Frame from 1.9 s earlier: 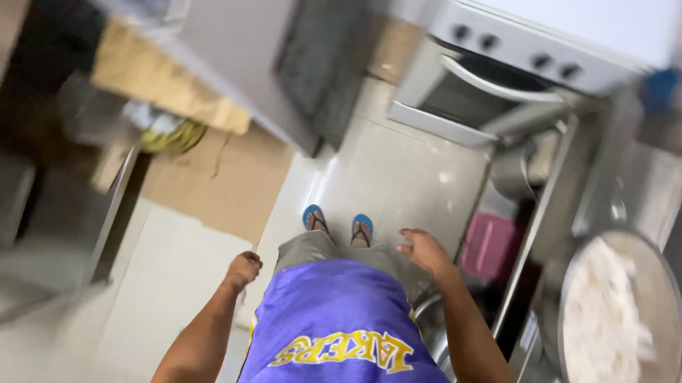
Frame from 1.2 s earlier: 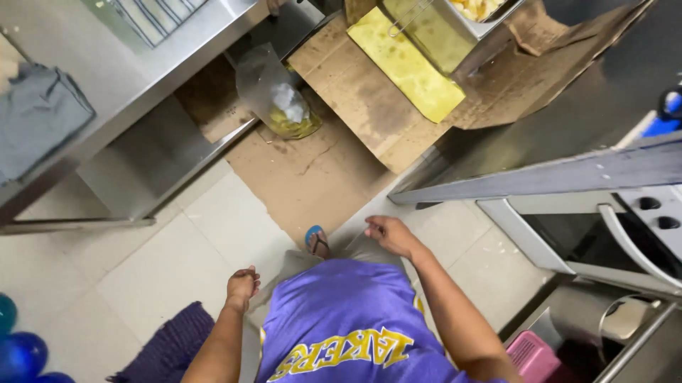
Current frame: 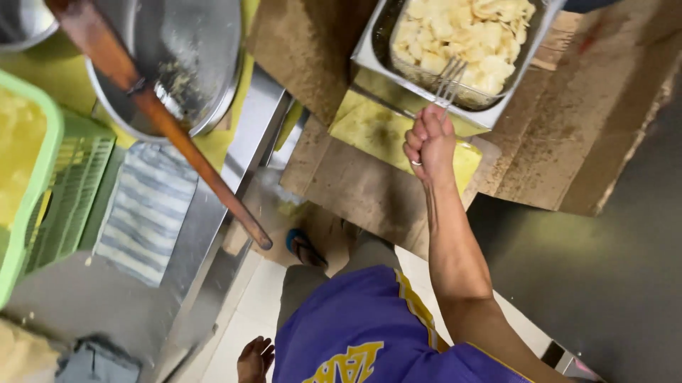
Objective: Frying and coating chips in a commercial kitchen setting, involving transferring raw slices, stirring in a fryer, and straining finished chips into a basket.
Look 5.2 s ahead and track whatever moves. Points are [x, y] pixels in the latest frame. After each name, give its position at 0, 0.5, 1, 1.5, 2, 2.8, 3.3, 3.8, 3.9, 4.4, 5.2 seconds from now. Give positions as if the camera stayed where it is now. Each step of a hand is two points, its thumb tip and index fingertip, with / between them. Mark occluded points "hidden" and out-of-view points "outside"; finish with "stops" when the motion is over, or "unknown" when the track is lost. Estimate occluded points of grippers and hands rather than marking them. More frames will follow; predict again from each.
wire fryer basket of chips: [460, 45] [478, 1] [453, 26] [448, 65] [448, 65] [448, 65] [448, 65] [448, 65] [448, 65] [452, 15] [466, 17]
left hand: [262, 337]/[263, 336] [243, 301]/[243, 296] [232, 302]/[237, 316] [232, 277]/[237, 276] [227, 294]/[231, 289] [247, 265]/[256, 265] [230, 221]/[253, 205] [229, 185]/[237, 181] [221, 178]/[233, 175] [220, 191]/[223, 198] [233, 198]/[235, 198]
right hand: [428, 107]/[424, 120] [468, 36]/[464, 42] [432, 128]/[389, 126] [376, 309]/[379, 322] [379, 308]/[378, 301] [411, 322]/[406, 323] [429, 292]/[427, 291] [415, 272]/[415, 277] [410, 254]/[410, 263] [456, 65]/[436, 71] [447, 107]/[434, 122]

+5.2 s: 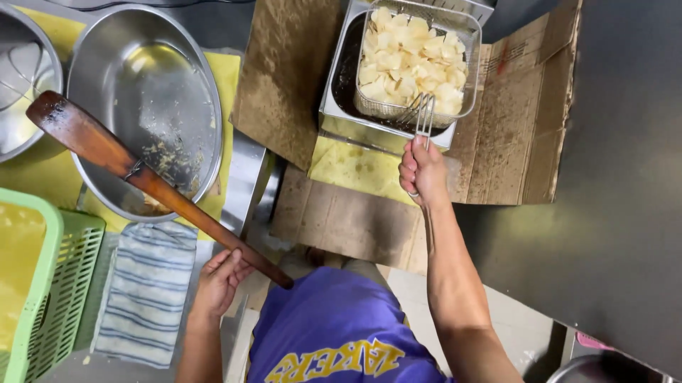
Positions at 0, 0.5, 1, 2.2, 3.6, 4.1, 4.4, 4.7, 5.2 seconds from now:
wire fryer basket of chips: [416, 66] [413, 65] [416, 63] [436, 46] [430, 52] [459, 41] [408, 76] [444, 41] [404, 58]
left hand: [238, 253]/[241, 253] [241, 247]/[238, 255] [241, 247]/[237, 256] [238, 252]/[236, 258] [241, 254]/[244, 252] [238, 251]/[241, 251] [235, 253]/[236, 248] [231, 252]/[232, 244] [243, 243]/[235, 233]
right hand: [417, 136]/[409, 149] [414, 141]/[405, 152] [414, 145]/[406, 157] [408, 149]/[401, 160] [421, 137]/[414, 148] [447, 123]/[438, 133] [420, 143]/[416, 153] [429, 137]/[421, 148] [420, 135]/[416, 144]

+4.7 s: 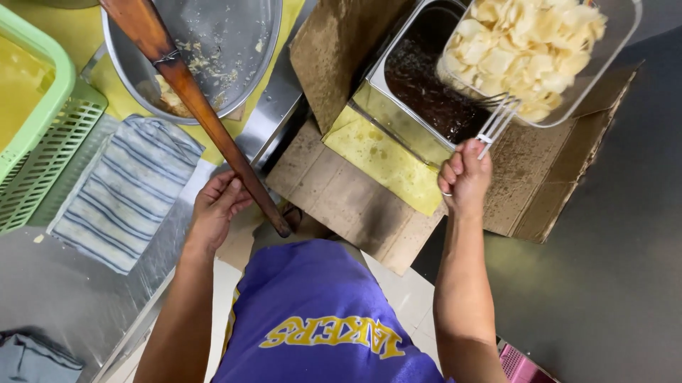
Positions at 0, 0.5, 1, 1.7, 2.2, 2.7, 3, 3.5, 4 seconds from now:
wire fryer basket of chips: [527, 53] [479, 56] outside outside outside stops
mesh skimmer with long wooden handle: [170, 66] [168, 64] [119, 67] outside outside [484, 135] [525, 152] [532, 144] [511, 149]
left hand: [237, 182]/[238, 176] [252, 178]/[245, 165] [228, 210]/[225, 190] [115, 258]/[116, 229] [225, 184]/[214, 157] [374, 243]/[378, 235] [338, 200]/[334, 200] [290, 188]/[286, 189] [279, 180]/[276, 178]
right hand: [472, 140]/[460, 148] [463, 135]/[455, 142] [430, 96]/[438, 105] outside [215, 55]/[213, 78] [466, 220]/[479, 212] [530, 232]/[539, 229] [570, 202]/[561, 198] [521, 176]/[537, 187]

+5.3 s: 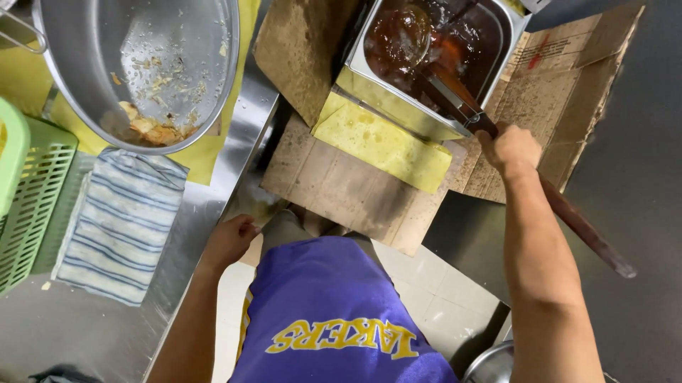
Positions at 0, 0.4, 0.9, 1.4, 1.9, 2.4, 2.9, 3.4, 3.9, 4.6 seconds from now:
mesh skimmer with long wooden handle: [482, 124] [488, 144] [564, 113] [514, 130] [493, 139] [569, 116] [543, 128] [476, 128] [519, 146] [517, 132]
left hand: [259, 229]/[253, 221] [172, 195]/[173, 199] [155, 187]/[163, 206] [156, 185]/[163, 200] stops
right hand: [478, 136]/[491, 138] [491, 156]/[501, 156] [562, 123]/[584, 128] [513, 140]/[537, 151] [501, 150]/[504, 150] [572, 128]/[585, 139] [538, 138]/[586, 147] [478, 137]/[483, 145] [527, 160]/[529, 157] [516, 143]/[531, 151]

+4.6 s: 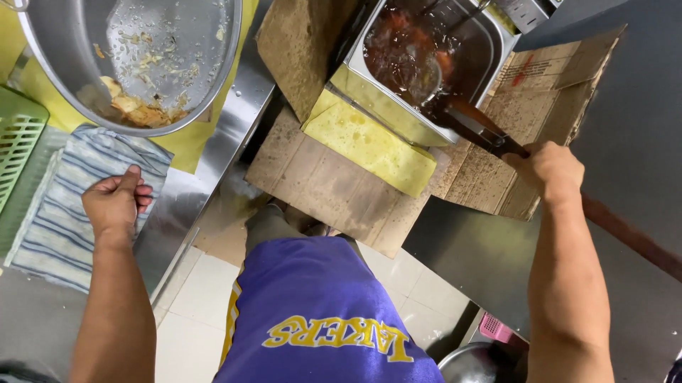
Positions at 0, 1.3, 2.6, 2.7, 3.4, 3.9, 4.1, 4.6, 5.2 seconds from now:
mesh skimmer with long wooden handle: [505, 146] [524, 137] [560, 141] [554, 137] [474, 144] [501, 168] [554, 152] [523, 138] [473, 135]
right hand: [504, 156]/[516, 164] [519, 148]/[535, 164] [558, 154]/[578, 164] [562, 144]/[568, 160] [476, 152]/[482, 159] [505, 182]/[509, 182] [551, 167]/[567, 179] [527, 142]/[544, 168] [478, 146]/[485, 161]

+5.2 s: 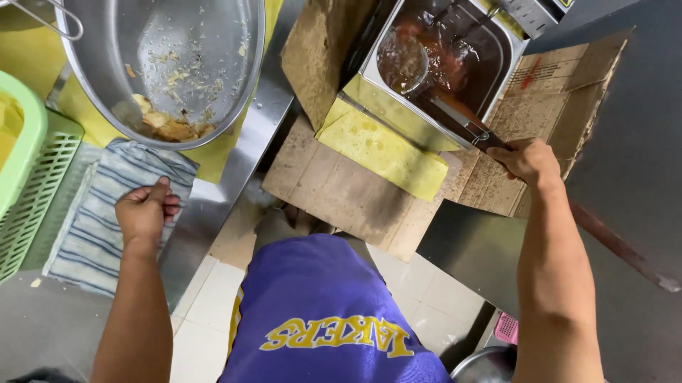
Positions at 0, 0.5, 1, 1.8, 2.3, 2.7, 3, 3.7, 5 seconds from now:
mesh skimmer with long wooden handle: [486, 139] [468, 181] [468, 195] [459, 195] [447, 174] [349, 144] [349, 134] [391, 137] [491, 144]
left hand: [167, 178]/[171, 192] [167, 177]/[170, 192] [166, 178]/[169, 194] [165, 176]/[154, 188] [167, 183]/[172, 192] [166, 187]/[172, 196] [167, 188]/[173, 196] [171, 181]/[175, 191] [169, 180]/[171, 196]
right hand: [492, 150]/[499, 165] [472, 191]/[473, 203] [462, 209]/[465, 220] [454, 210]/[456, 219] [447, 198]/[449, 200] [365, 174]/[372, 148] [363, 164]/[372, 139] [402, 160]/[395, 163] [494, 151]/[496, 143]

